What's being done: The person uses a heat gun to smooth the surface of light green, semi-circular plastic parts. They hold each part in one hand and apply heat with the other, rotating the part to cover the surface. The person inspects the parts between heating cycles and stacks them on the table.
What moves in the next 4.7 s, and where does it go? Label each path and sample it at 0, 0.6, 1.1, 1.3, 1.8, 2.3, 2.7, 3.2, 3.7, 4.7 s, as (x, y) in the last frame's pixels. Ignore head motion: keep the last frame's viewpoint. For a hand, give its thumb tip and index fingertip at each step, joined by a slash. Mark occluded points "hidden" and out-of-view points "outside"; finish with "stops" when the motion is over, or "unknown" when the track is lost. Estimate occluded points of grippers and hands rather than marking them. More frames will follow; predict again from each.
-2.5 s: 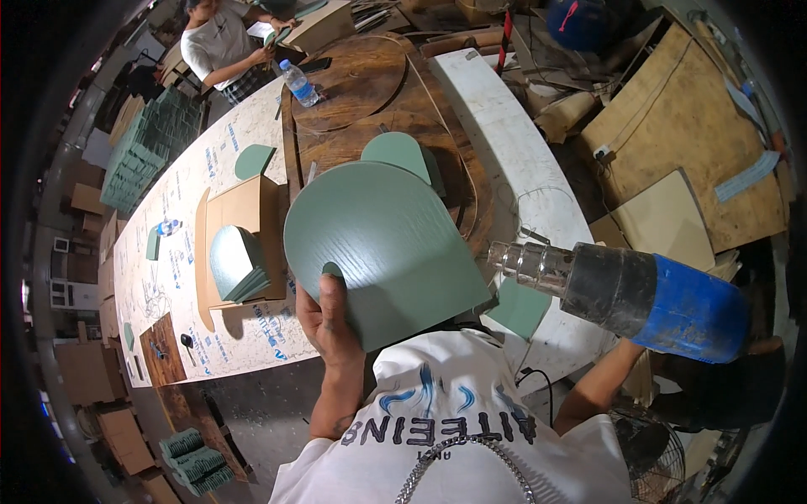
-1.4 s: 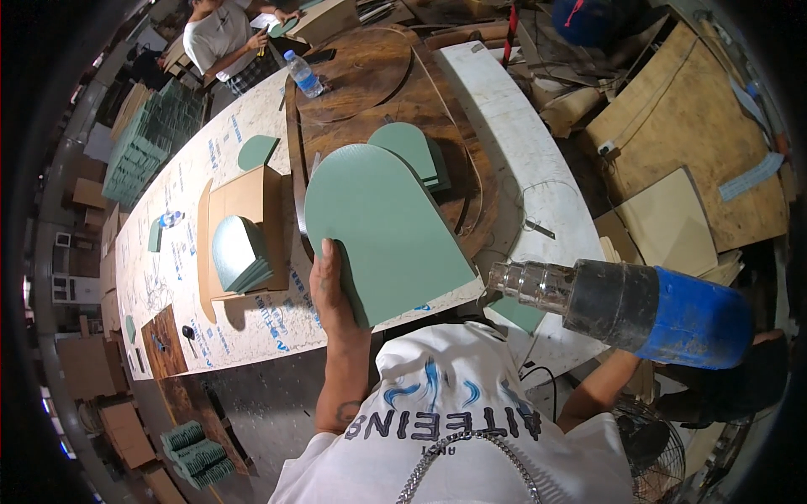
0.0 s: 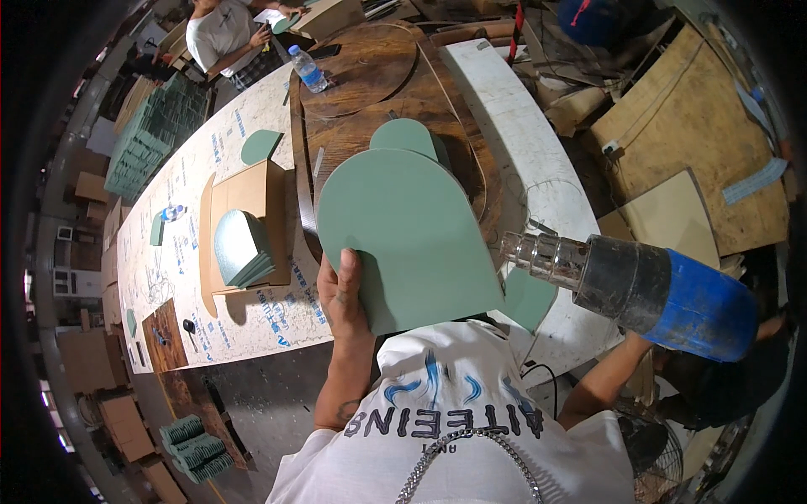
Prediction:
blue and black heat gun: hidden (655, 274) (572, 214) (563, 219) stops
green arch-shaped panel: (409, 243) (386, 224) (359, 231) (360, 231) (394, 226) (405, 235) (390, 240) (380, 243) (381, 228) (453, 268)
left hand: (342, 254)/(357, 233) (337, 238)/(343, 219) (306, 250)/(320, 228) (307, 252)/(324, 230) (322, 254)/(340, 220) (328, 247)/(347, 227) (320, 258)/(337, 229) (307, 269)/(334, 232) (321, 269)/(339, 231) (510, 338)/(373, 158)

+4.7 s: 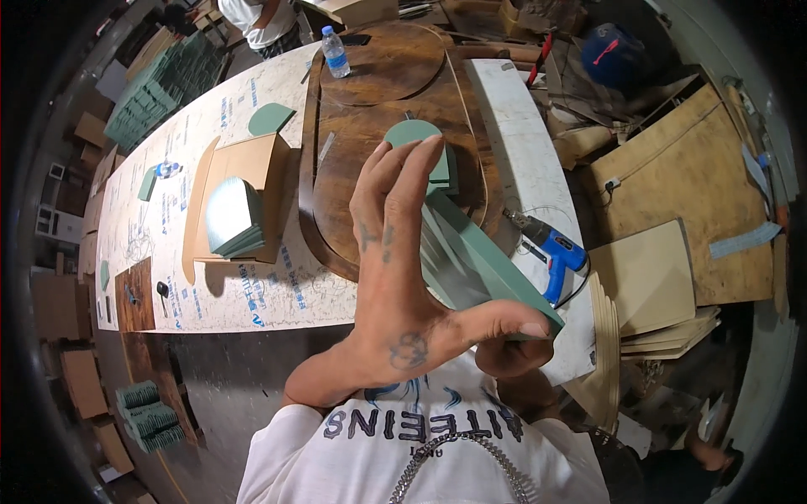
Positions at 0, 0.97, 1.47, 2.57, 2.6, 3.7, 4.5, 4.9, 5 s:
green arch-shaped panel: (479, 267) (482, 282) (503, 321) (365, 227) (370, 213) (221, 209) stops
green arch-shaped panel: (414, 135) (414, 135) (414, 135) (414, 135) (414, 135) (414, 135) (414, 135) (404, 106) (412, 102)
left hand: (524, 340)/(436, 145) (321, 268)/(352, 243) (487, 283)/(456, 261) (266, 204)/(275, 208) (241, 206)/(251, 214) (202, 276)/(210, 283) (288, 232)/(307, 236) (386, 163)/(381, 167) (392, 162)/(386, 168)
right hand: (481, 314)/(497, 274) (526, 316)/(535, 281) (507, 321)/(512, 278) (449, 221)/(441, 218) (457, 209)/(446, 205) (244, 220)/(248, 228) (438, 198)/(444, 191) (435, 177)/(449, 166) (434, 178)/(448, 168)

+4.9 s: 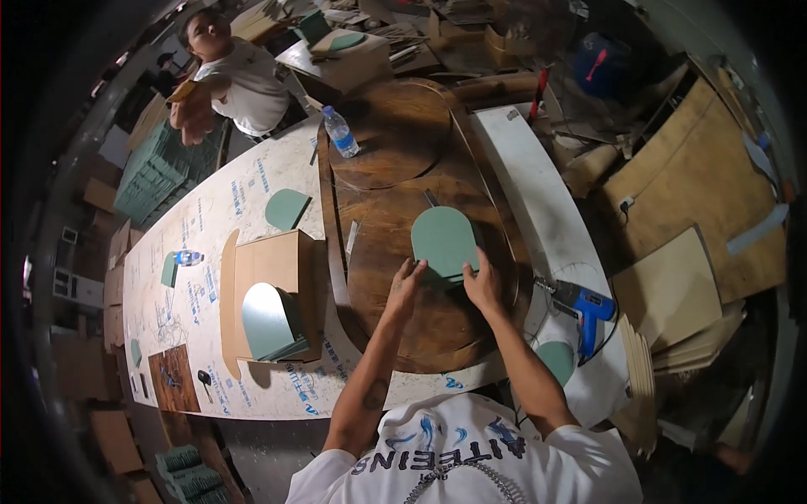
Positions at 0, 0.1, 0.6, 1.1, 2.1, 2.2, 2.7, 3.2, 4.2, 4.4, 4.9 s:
green arch-shaped panel: (444, 242) (447, 244) (448, 258) (449, 342) (374, 316) (366, 314) (367, 283) (474, 361) (438, 363) (431, 363) (439, 368)
left hand: (421, 262)/(413, 259) (427, 261)/(418, 260) (426, 278)/(430, 271) (399, 324)/(408, 317) (335, 340)/(347, 324) (335, 337)/(348, 322) (327, 313)/(346, 306) (413, 353)/(427, 333) (390, 341)/(404, 321) (386, 344)/(399, 320) (370, 343)/(397, 338)
right hand: (467, 263)/(479, 247) (467, 264)/(479, 249) (495, 273)/(488, 271) (517, 329)/(496, 328) (488, 389)/(498, 390) (488, 391)/(495, 391) (484, 416)/(487, 421) (524, 406)/(520, 409) (512, 378)/(492, 357) (501, 387)/(484, 361) (538, 408)/(500, 376)

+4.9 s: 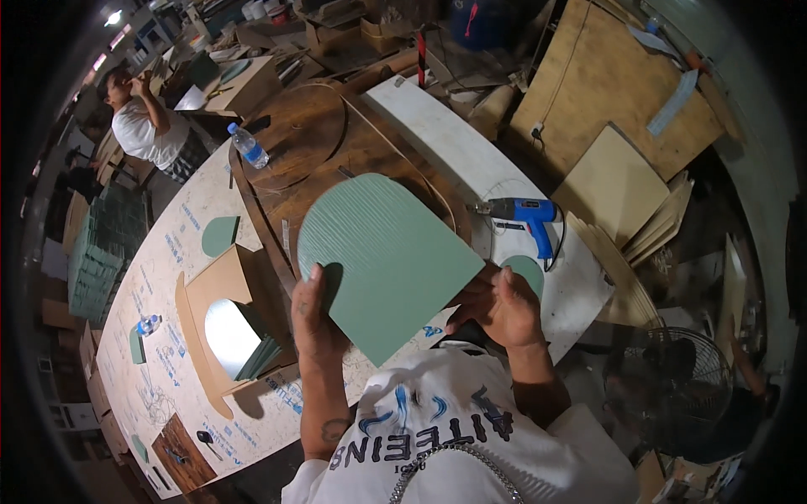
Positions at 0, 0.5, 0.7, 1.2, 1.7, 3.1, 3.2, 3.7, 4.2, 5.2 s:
green arch-shaped panel: (385, 263) (401, 239) (417, 233) (425, 246) (452, 221) (415, 184) (408, 202) (418, 238) (372, 236) (468, 250)
left hand: (313, 270)/(339, 263) (313, 256)/(343, 245) (314, 247)/(354, 229) (297, 237)/(366, 217) (395, 339)/(322, 270) (318, 295)/(330, 314) (302, 292)/(321, 313) (306, 279)/(301, 255) (363, 295)/(371, 258) (375, 336)/(382, 290)
right hand: (507, 273)/(454, 262) (510, 280)/(482, 258) (519, 280)/(490, 243) (539, 294)/(508, 275) (539, 267)/(505, 245) (470, 263)/(463, 235) (478, 259)/(466, 230) (487, 295)/(477, 245) (418, 323)/(391, 302) (465, 342)/(421, 298)

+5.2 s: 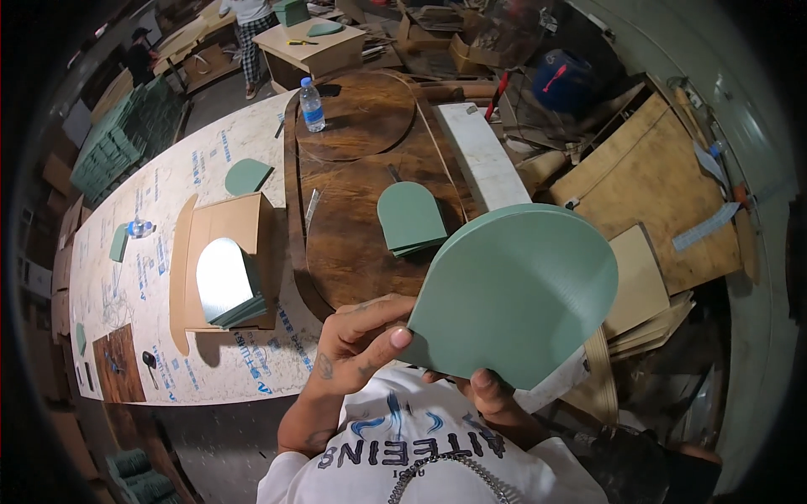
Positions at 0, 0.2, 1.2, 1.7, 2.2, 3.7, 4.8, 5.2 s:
blue and black heat gun: (560, 281) (560, 281) (541, 273) (634, 250) (619, 299) (625, 293) (615, 282) (613, 279)
green arch-shaped panel: (514, 296) (479, 255) (333, 278) (321, 304) (342, 331) (363, 334) (367, 337) (355, 328)
left hand: (407, 344)/(425, 303) (400, 340)/(403, 304) (261, 271)/(280, 259) (244, 303)/(248, 277) (258, 302)/(272, 282) (278, 312)/(295, 290) (282, 324)/(295, 295) (267, 315)/(284, 296)
right hand: (480, 376)/(448, 322) (420, 367)/(424, 343) (535, 284)/(549, 290) (624, 265)/(643, 260) (645, 297)/(691, 274) (641, 293)/(694, 286) (644, 285)/(676, 279) (646, 283)/(673, 275)

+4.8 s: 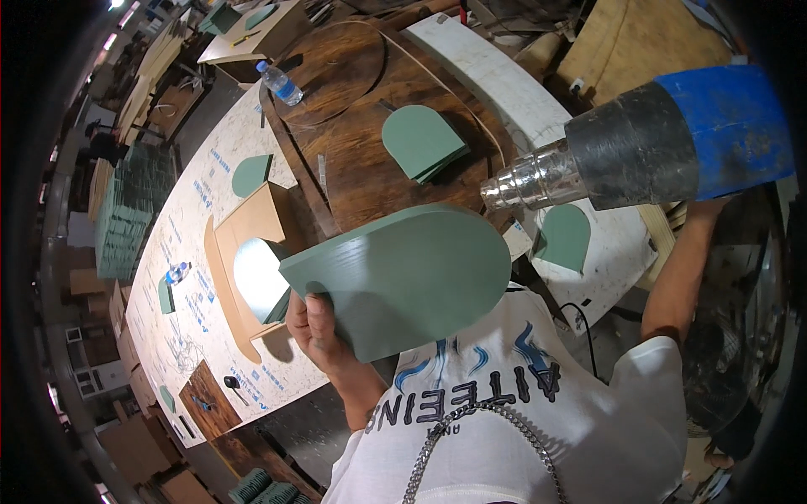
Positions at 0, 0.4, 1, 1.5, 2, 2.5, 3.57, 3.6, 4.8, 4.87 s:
blue and black heat gun: (656, 145) (652, 142) (652, 142) (649, 142) (634, 136) (624, 135) (621, 128) (621, 128) (635, 145) (634, 144)
green arch-shaped panel: (401, 280) (386, 274) (393, 274) (399, 278) (413, 258) (435, 252) (385, 258) (382, 257) (350, 235) (349, 234)
left hand: (305, 299)/(313, 264) (290, 296)/(304, 269) (298, 297)/(310, 268) (320, 297)/(322, 264) (388, 263)/(358, 284) (415, 258)/(381, 276) (319, 270)/(318, 250) (313, 271)/(315, 249) (261, 261)/(274, 240) (260, 262)/(273, 240)
right hand: (689, 141)/(720, 129) (690, 139)/(715, 126) (683, 138)/(712, 119) (687, 137)/(713, 106) (694, 136)/(714, 93) (672, 141)/(719, 96) (684, 134)/(715, 94) (685, 133)/(714, 93) (701, 143)/(728, 106) (694, 142)/(726, 107)

